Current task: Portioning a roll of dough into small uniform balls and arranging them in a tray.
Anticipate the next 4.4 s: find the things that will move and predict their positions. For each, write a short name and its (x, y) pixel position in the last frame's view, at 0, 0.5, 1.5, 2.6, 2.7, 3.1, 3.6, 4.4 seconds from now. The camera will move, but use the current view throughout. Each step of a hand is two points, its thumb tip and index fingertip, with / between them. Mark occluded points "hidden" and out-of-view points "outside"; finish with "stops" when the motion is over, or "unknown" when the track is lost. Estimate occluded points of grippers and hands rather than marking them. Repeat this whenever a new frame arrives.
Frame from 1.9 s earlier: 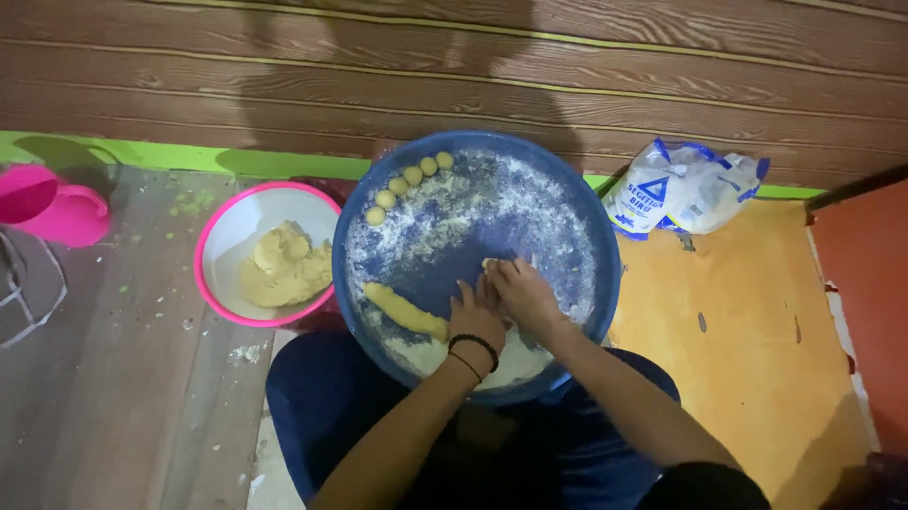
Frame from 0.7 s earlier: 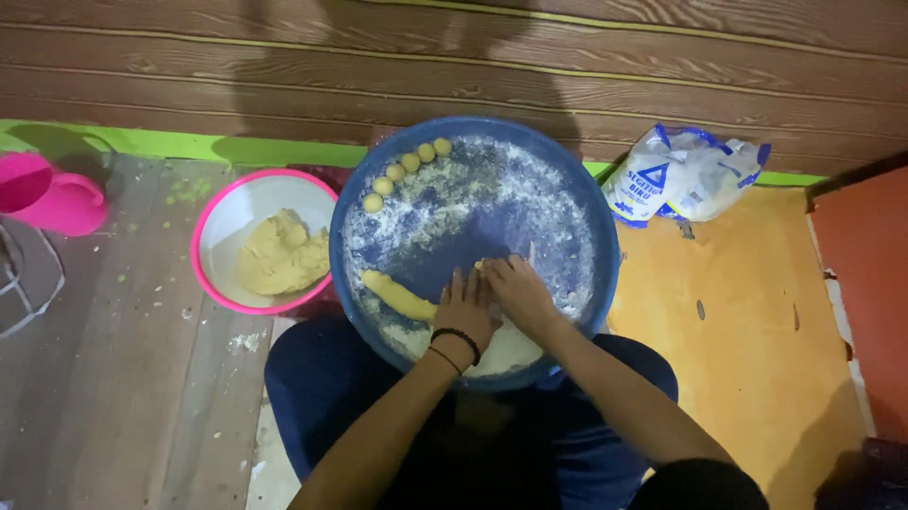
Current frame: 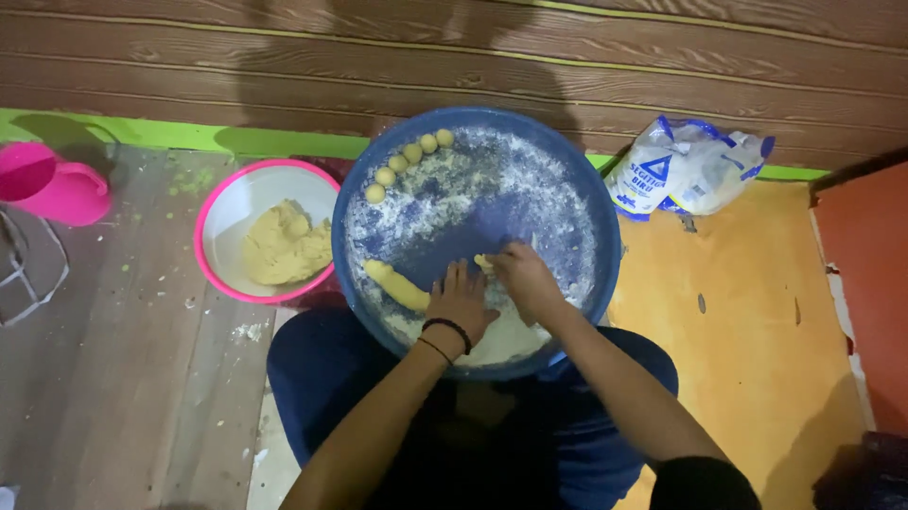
small piece of yellow dough: (482, 262) (477, 265) hidden (484, 247) (482, 245) (479, 242) (481, 236) (476, 243)
left hand: (499, 310)/(478, 274) (473, 304)/(475, 273) (498, 293)/(483, 257) (500, 306)/(481, 264) (498, 294)/(483, 247) (502, 292)/(484, 251) (498, 295)/(479, 257) (496, 297)/(480, 261)
right hand: (497, 266)/(491, 258) (485, 282)/(481, 270) (459, 236)/(474, 230) (465, 196)/(486, 213) (466, 204)/(484, 215) (457, 203)/(482, 215) (484, 221)/(486, 214) (484, 244)/(484, 238)

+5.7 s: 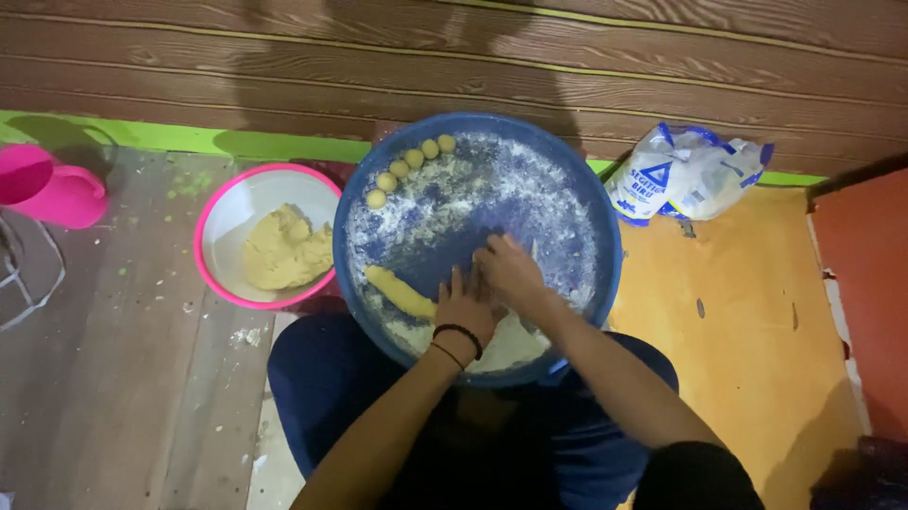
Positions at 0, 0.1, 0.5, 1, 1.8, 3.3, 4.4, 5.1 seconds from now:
left hand: (508, 307)/(486, 275) (506, 309)/(484, 276) (502, 314)/(484, 276) (480, 291)/(481, 262) (483, 287)/(480, 263) (506, 304)/(487, 267) stops
right hand: (481, 266)/(484, 265) (488, 255)/(489, 250) (499, 268)/(496, 258) (489, 265)/(494, 259) (491, 266)/(490, 260) (466, 230)/(485, 237) (464, 207)/(488, 218) (488, 253)/(477, 223)

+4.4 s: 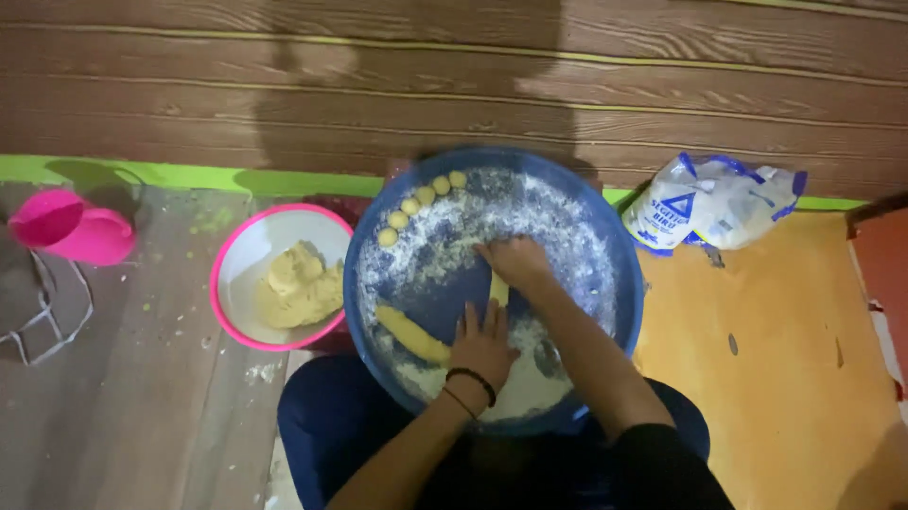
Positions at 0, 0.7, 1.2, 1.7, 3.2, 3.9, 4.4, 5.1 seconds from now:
small piece of yellow dough: (498, 288) (492, 284) (495, 285) (494, 286) (495, 310) (500, 323) (506, 336) hidden
left hand: (518, 349)/(500, 310) (520, 347)/(504, 309) (515, 346)/(502, 308) (513, 350)/(501, 308) (478, 302)/(472, 287) (501, 293)/(507, 286) (490, 294)/(530, 328) (544, 386)/(558, 344)
right hand: (476, 247)/(502, 256) (502, 293)/(490, 263) (501, 274)/(494, 263) (492, 280)/(496, 281) (503, 317)/(507, 306) (487, 330)/(499, 328) (499, 347)/(495, 307) (501, 394)/(492, 328)

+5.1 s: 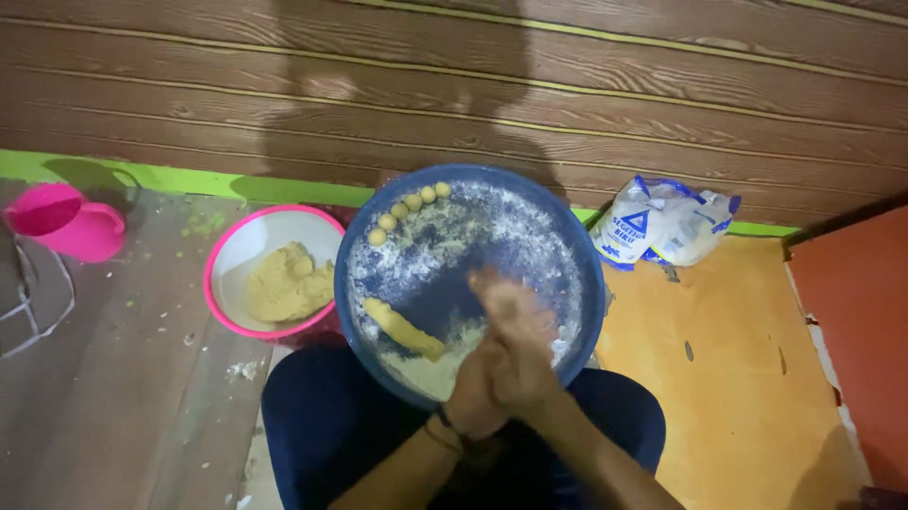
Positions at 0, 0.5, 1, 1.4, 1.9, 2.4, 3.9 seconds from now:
left hand: (513, 352)/(526, 317) (469, 330)/(481, 291) (478, 349)/(493, 331) (440, 351)/(443, 310) (436, 345)/(423, 287) (451, 309)/(474, 300) (441, 273)/(451, 309)
right hand: (477, 343)/(471, 286) (454, 353)/(451, 291) (461, 358)/(451, 307) (456, 323)/(470, 267) (429, 326)/(428, 272) (464, 292)/(469, 261) (537, 287)/(516, 296)

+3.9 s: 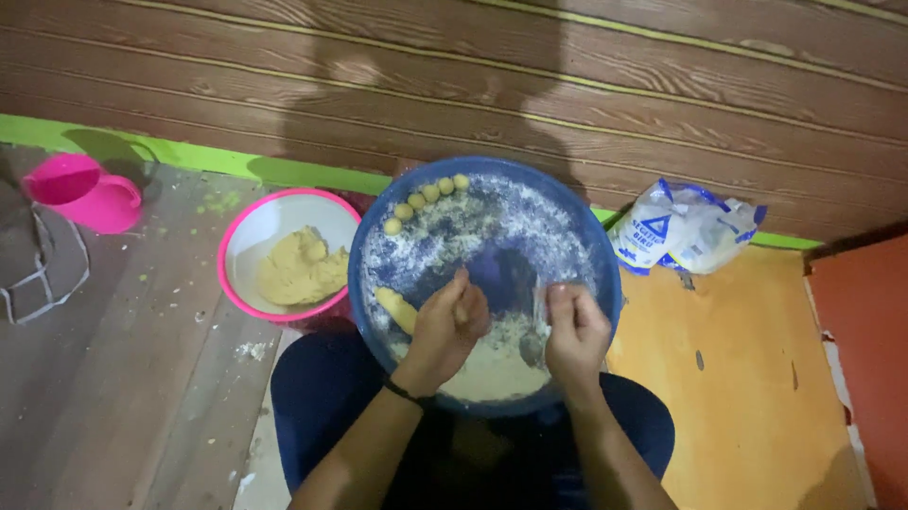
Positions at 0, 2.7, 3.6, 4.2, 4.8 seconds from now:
left hand: (457, 268)/(466, 307) (476, 288)/(506, 287) (494, 291)/(520, 288) (502, 308)/(515, 300) (475, 329)/(482, 321)
right hand: (557, 288)/(534, 296) (475, 302)/(483, 255) (499, 330)/(526, 290) (502, 326)/(517, 296) (488, 286)/(495, 268)

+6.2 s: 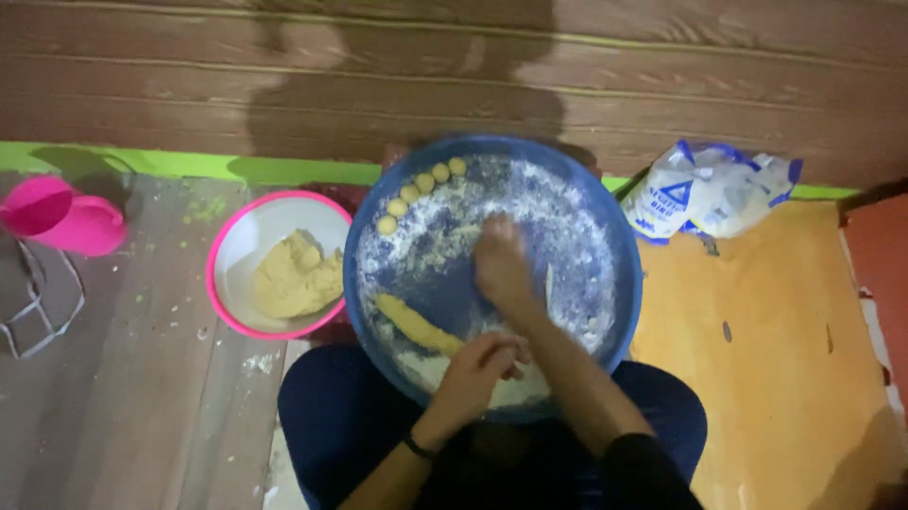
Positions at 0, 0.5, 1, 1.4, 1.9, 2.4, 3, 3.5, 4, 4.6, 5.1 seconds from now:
left hand: (507, 350)/(522, 342) (528, 376)/(544, 365) (444, 278)/(474, 272) (487, 282)/(520, 290) (489, 333)/(522, 311) (494, 342)/(537, 319) (504, 339)/(525, 332) (471, 319)/(502, 304) (461, 344)/(503, 318) (458, 307)/(475, 301) (437, 318)/(447, 316)
right hand: (479, 248)/(488, 217) (462, 273)/(459, 245) (527, 247)/(523, 221) (494, 298)/(488, 281) (468, 363)/(472, 326) (466, 392)/(462, 325) (490, 342)/(477, 296) (464, 337)/(460, 287) (448, 360)/(432, 311) (526, 314)/(516, 289) (494, 401)/(484, 386)

